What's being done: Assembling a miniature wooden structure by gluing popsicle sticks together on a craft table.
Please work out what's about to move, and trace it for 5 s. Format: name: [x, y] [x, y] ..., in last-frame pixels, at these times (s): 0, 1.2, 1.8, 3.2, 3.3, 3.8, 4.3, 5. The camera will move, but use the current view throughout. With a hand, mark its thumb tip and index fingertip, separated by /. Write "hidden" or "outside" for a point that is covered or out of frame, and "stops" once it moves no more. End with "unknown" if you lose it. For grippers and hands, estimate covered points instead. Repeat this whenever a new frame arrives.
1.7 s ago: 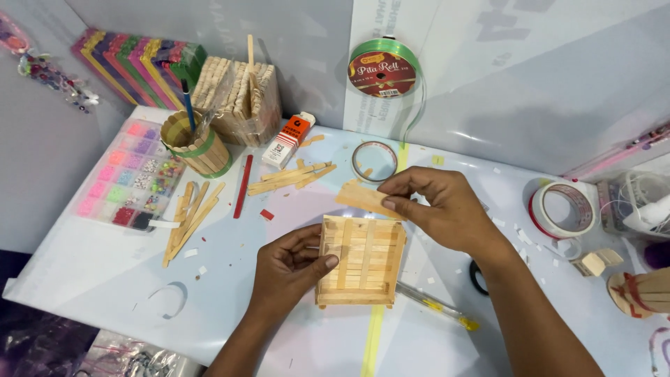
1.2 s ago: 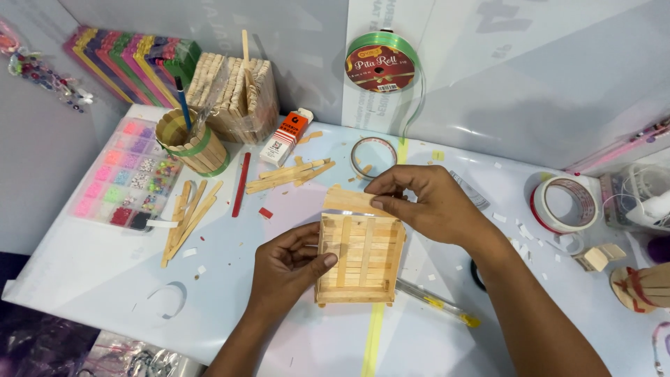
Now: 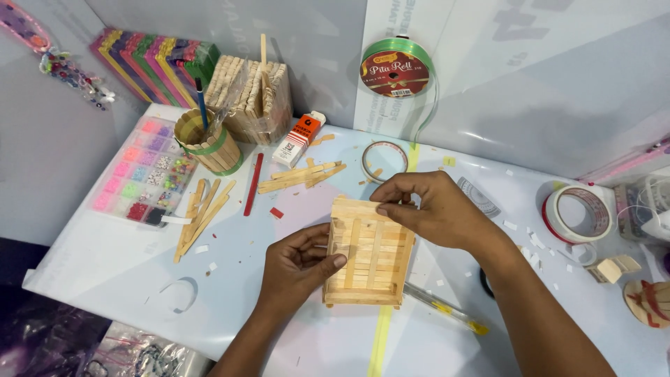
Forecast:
right hand: [381, 207]/[373, 206] [380, 207]/[373, 209] [380, 207]/[374, 208] [378, 207]/[372, 207] [379, 207]/[373, 207] [378, 209]/[374, 208] [378, 212]/[374, 211] [378, 216]/[377, 219]

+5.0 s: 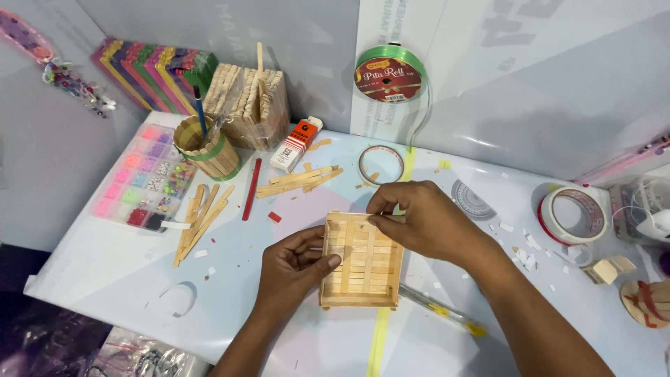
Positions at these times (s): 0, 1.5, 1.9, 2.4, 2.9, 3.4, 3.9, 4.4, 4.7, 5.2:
popsicle stick tray: [362, 263] [361, 263] [366, 263] [370, 267] [370, 269] [368, 270] [368, 271] [369, 275] stops
small popsicle stick panel: [363, 218] [363, 223] [370, 230] [374, 239] [375, 245] [372, 246] [373, 248] [372, 249] [372, 253] [370, 255]
left hand: [339, 258]/[333, 230] [336, 259]/[329, 228] [340, 266]/[332, 228] [342, 267]/[334, 229] [337, 263]/[326, 229] [332, 262]/[323, 232] [332, 263]/[322, 232] [333, 266]/[322, 232] [333, 270]/[324, 237] [333, 272]/[322, 238]
right hand: [373, 218]/[372, 222] [389, 241]/[385, 200] [410, 255]/[402, 214] [410, 257]/[405, 225] [412, 266]/[418, 233] [417, 265]/[420, 236] [414, 267]/[421, 237] [414, 270]/[421, 239] [413, 272]/[419, 240] [412, 276]/[419, 241]

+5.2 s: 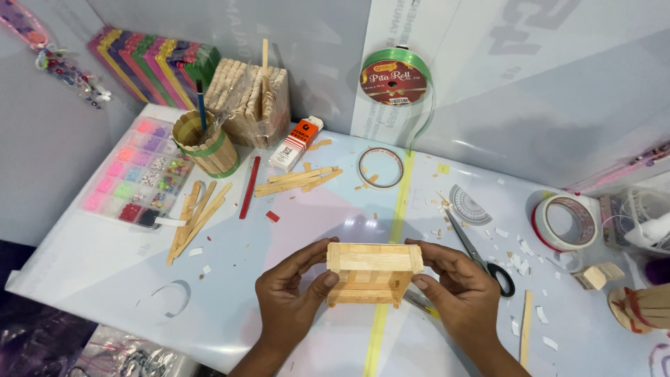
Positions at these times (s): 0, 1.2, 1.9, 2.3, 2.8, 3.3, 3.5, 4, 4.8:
popsicle stick tray: [371, 282] [369, 284] [370, 284] [369, 285] [369, 279] [367, 270] [367, 269] [375, 268] [377, 266]
small popsicle stick panel: [374, 258] [372, 260] [374, 260] [373, 260] [372, 241] [373, 229] [373, 228] [379, 226] [379, 227]
left hand: [337, 274]/[326, 240] [336, 275]/[326, 244] [337, 276]/[329, 246] [338, 277]/[321, 238] [340, 247]/[335, 230] [345, 224]/[341, 216] [345, 223]/[341, 215] [332, 331]/[344, 207] [339, 315]/[349, 216]
right hand: [414, 280]/[421, 246] [414, 283]/[421, 250] [416, 280]/[421, 248] [415, 282]/[418, 253] [412, 254]/[412, 237] [403, 233]/[397, 227] [404, 231]/[398, 227] [417, 231]/[408, 226] [414, 229]/[404, 226]

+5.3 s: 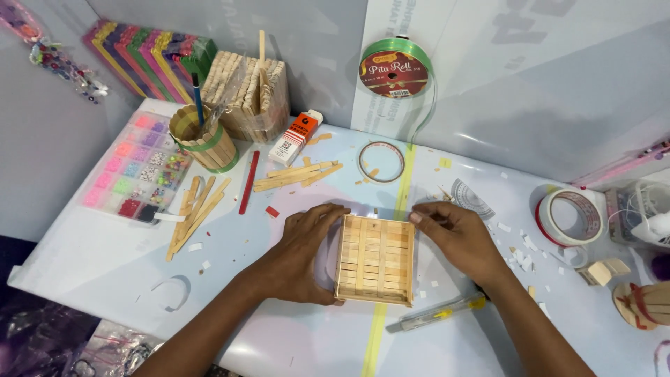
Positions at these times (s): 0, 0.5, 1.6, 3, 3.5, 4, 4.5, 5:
left hand: [332, 306]/[349, 213] [337, 307]/[345, 208] [340, 311]/[346, 208] [399, 231]/[400, 229] [397, 229]/[399, 227] [399, 231]/[402, 225] [403, 229]/[404, 224] [405, 230]/[405, 224]
right hand: [412, 212]/[412, 210] [352, 221]/[353, 217] [371, 221]/[369, 202] [414, 248]/[410, 250] [412, 248]/[410, 250] [415, 238]/[412, 242] stops

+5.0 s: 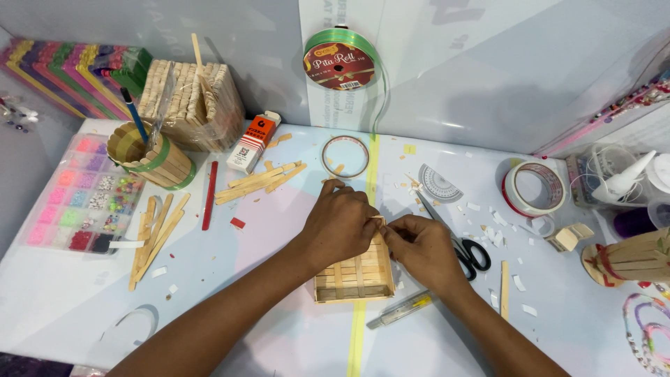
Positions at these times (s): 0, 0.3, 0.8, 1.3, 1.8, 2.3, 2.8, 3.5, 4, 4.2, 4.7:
left hand: [373, 224]/[374, 218] [370, 227]/[374, 219] [368, 227]/[373, 220] [368, 227]/[373, 222] [369, 226]/[372, 221] [370, 225]/[373, 218] [308, 213]/[313, 197] [316, 236]/[314, 222] stops
right hand: [387, 230]/[383, 233] [384, 228]/[385, 229] [383, 229]/[382, 230] [385, 229]/[383, 216] stops

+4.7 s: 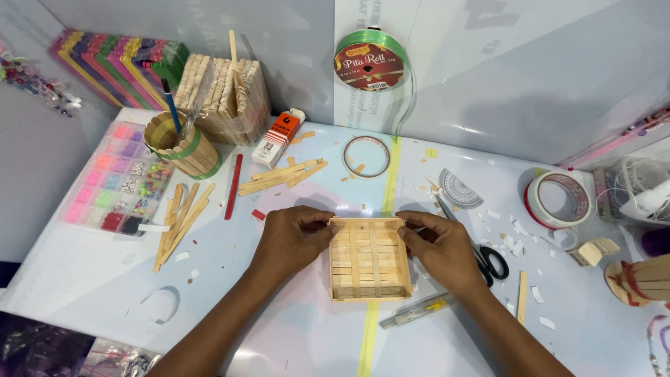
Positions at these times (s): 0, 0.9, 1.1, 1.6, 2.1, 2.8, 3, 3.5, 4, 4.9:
left hand: [332, 230]/[333, 215] [330, 233]/[333, 218] [332, 233]/[333, 218] [333, 230]/[331, 215] [327, 232]/[329, 215] [321, 227]/[326, 214] [321, 230]/[329, 215] [328, 239]/[332, 220] [328, 238]/[332, 219] [315, 226]/[320, 200]
right hand: [402, 231]/[400, 216] [398, 230]/[398, 215] [398, 230]/[397, 214] [398, 230]/[398, 214] [399, 231]/[398, 215] [401, 230]/[399, 214] [401, 232]/[400, 214] [401, 232]/[399, 214] [400, 231]/[399, 214] [414, 257]/[414, 247]

